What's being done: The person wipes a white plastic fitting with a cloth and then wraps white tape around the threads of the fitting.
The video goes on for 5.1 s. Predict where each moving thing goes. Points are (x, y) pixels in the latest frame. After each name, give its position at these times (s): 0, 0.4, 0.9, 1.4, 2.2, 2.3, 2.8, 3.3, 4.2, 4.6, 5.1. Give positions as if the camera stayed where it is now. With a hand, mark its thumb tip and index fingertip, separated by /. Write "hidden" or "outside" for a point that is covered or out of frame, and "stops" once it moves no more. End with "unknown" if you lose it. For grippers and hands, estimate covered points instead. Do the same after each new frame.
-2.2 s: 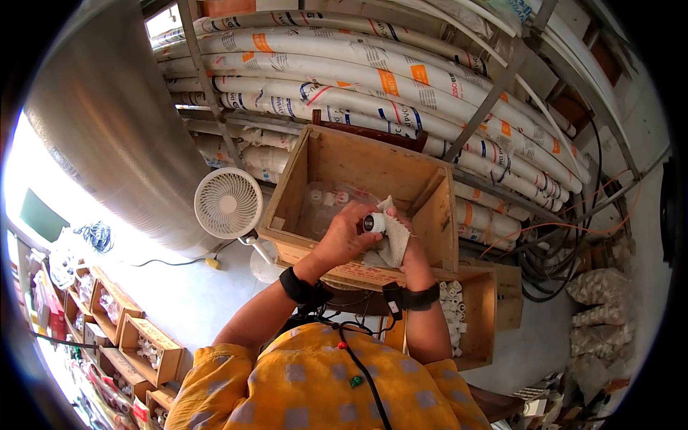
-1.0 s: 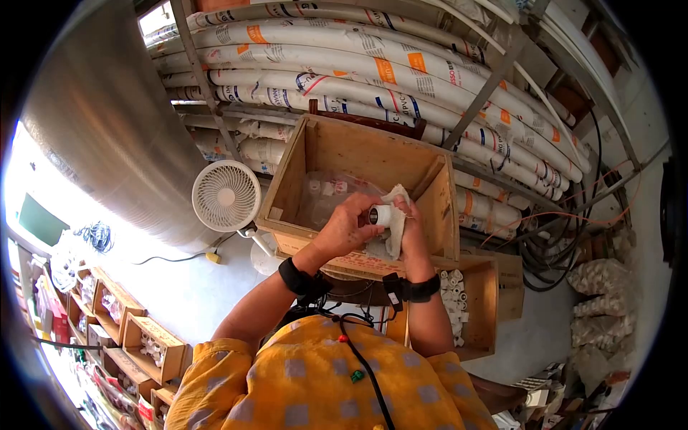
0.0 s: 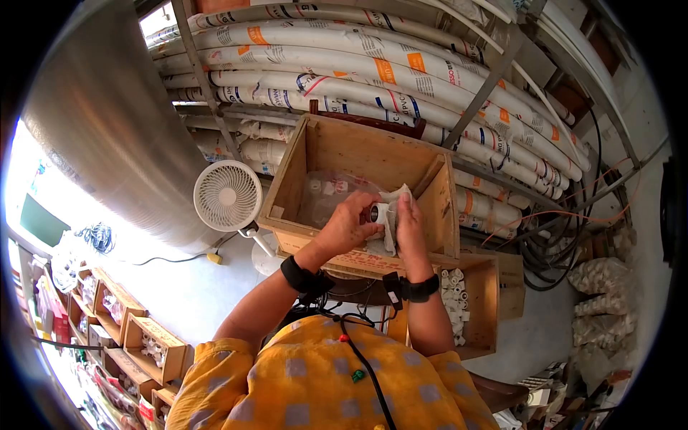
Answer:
white plastic pipe fitting: (378, 213) (378, 214) (369, 214) (377, 207) (375, 204) (368, 190) (387, 206) (370, 185) (376, 203) stops
off-white cloth rag: (391, 217) (392, 218) (382, 219) (390, 217) (393, 200) (381, 201) (373, 235) (401, 211) stops
left hand: (377, 227)/(379, 201) (381, 229)/(380, 202) (374, 225)/(377, 200) (380, 221)/(378, 202) (367, 204)/(377, 196) (357, 189)/(370, 180) (374, 203)/(389, 194) (369, 196)/(369, 178) (379, 214)/(375, 196) (374, 219)/(375, 194) (375, 220)/(374, 195)
right hand: (403, 196)/(391, 191) (396, 197)/(388, 195) (384, 199)/(381, 194) (406, 191)/(387, 191) (409, 194)/(397, 184) (401, 197)/(392, 188) (378, 205)/(373, 204) (404, 196)/(392, 183) (383, 201)/(381, 188) (389, 194)/(380, 190) (391, 192)/(381, 188)

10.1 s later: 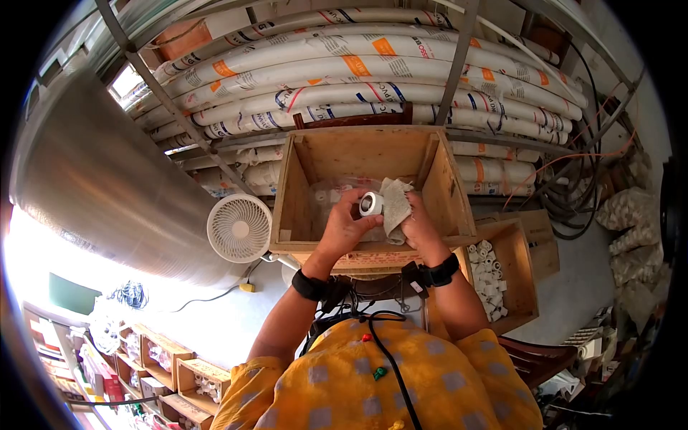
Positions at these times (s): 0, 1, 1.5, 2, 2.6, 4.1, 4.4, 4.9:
left hand: (380, 219)/(372, 195) (374, 209)/(375, 196) (375, 215)/(373, 195) (377, 223)/(377, 202) (372, 218)/(373, 197) (365, 203)/(368, 190) (367, 206)/(372, 195) (361, 200)/(367, 191)

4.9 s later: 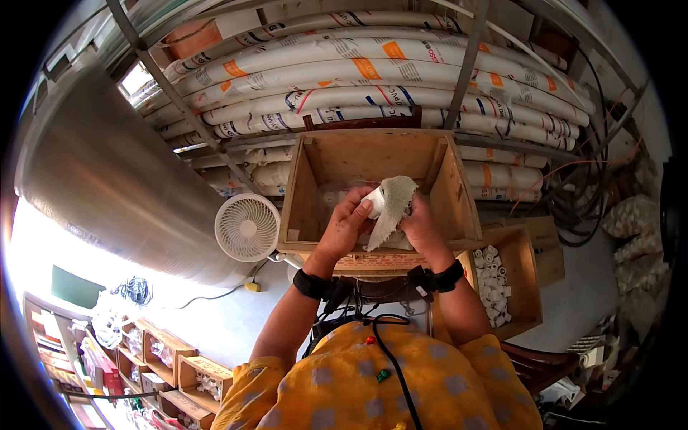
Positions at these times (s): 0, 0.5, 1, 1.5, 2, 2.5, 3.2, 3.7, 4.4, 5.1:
left hand: (369, 202)/(376, 194) (374, 205)/(383, 196) (381, 211)/(386, 198) (372, 201)/(387, 196) (369, 197)/(384, 191) (377, 206)/(386, 199) stops

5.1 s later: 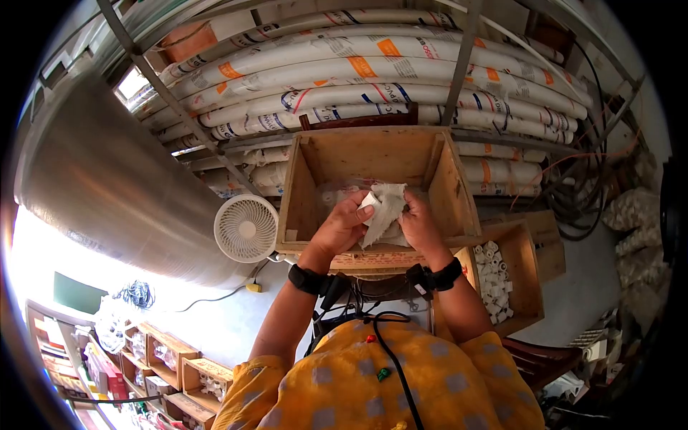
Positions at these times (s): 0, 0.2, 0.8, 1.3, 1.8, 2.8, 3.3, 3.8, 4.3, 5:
left hand: (370, 201)/(383, 195) (362, 200)/(380, 194) (373, 211)/(382, 195) (380, 219)/(384, 202) (366, 208)/(375, 193) (373, 215)/(378, 197) (379, 220)/(382, 200) (377, 217)/(380, 199) (374, 211)/(376, 196) (374, 211)/(376, 195)

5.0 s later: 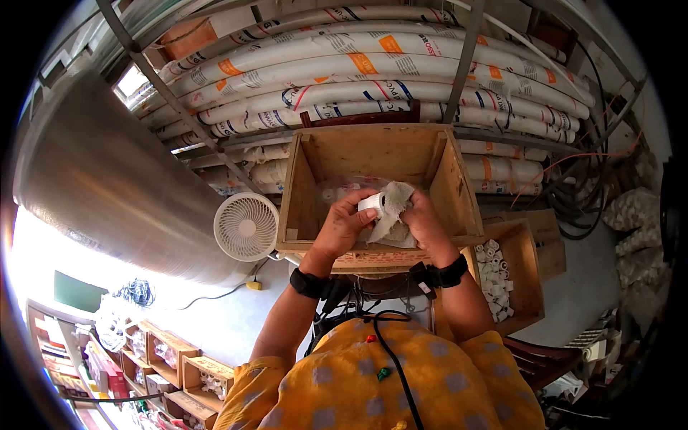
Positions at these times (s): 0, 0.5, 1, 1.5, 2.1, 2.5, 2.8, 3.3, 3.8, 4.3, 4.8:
off-white cloth rag: (394, 207) (397, 206) (391, 207) (387, 205) (386, 204) (392, 203) (386, 202) (390, 200) (389, 200) stops
left hand: (376, 210)/(378, 194) (363, 194)/(378, 190) (371, 196)/(386, 195) (364, 190)/(379, 198) (360, 189)/(379, 191) (373, 196)/(388, 196) (364, 193)/(381, 195) (360, 190)/(379, 188) (372, 198)/(386, 194) (370, 196)/(386, 192) (362, 192)/(377, 188)

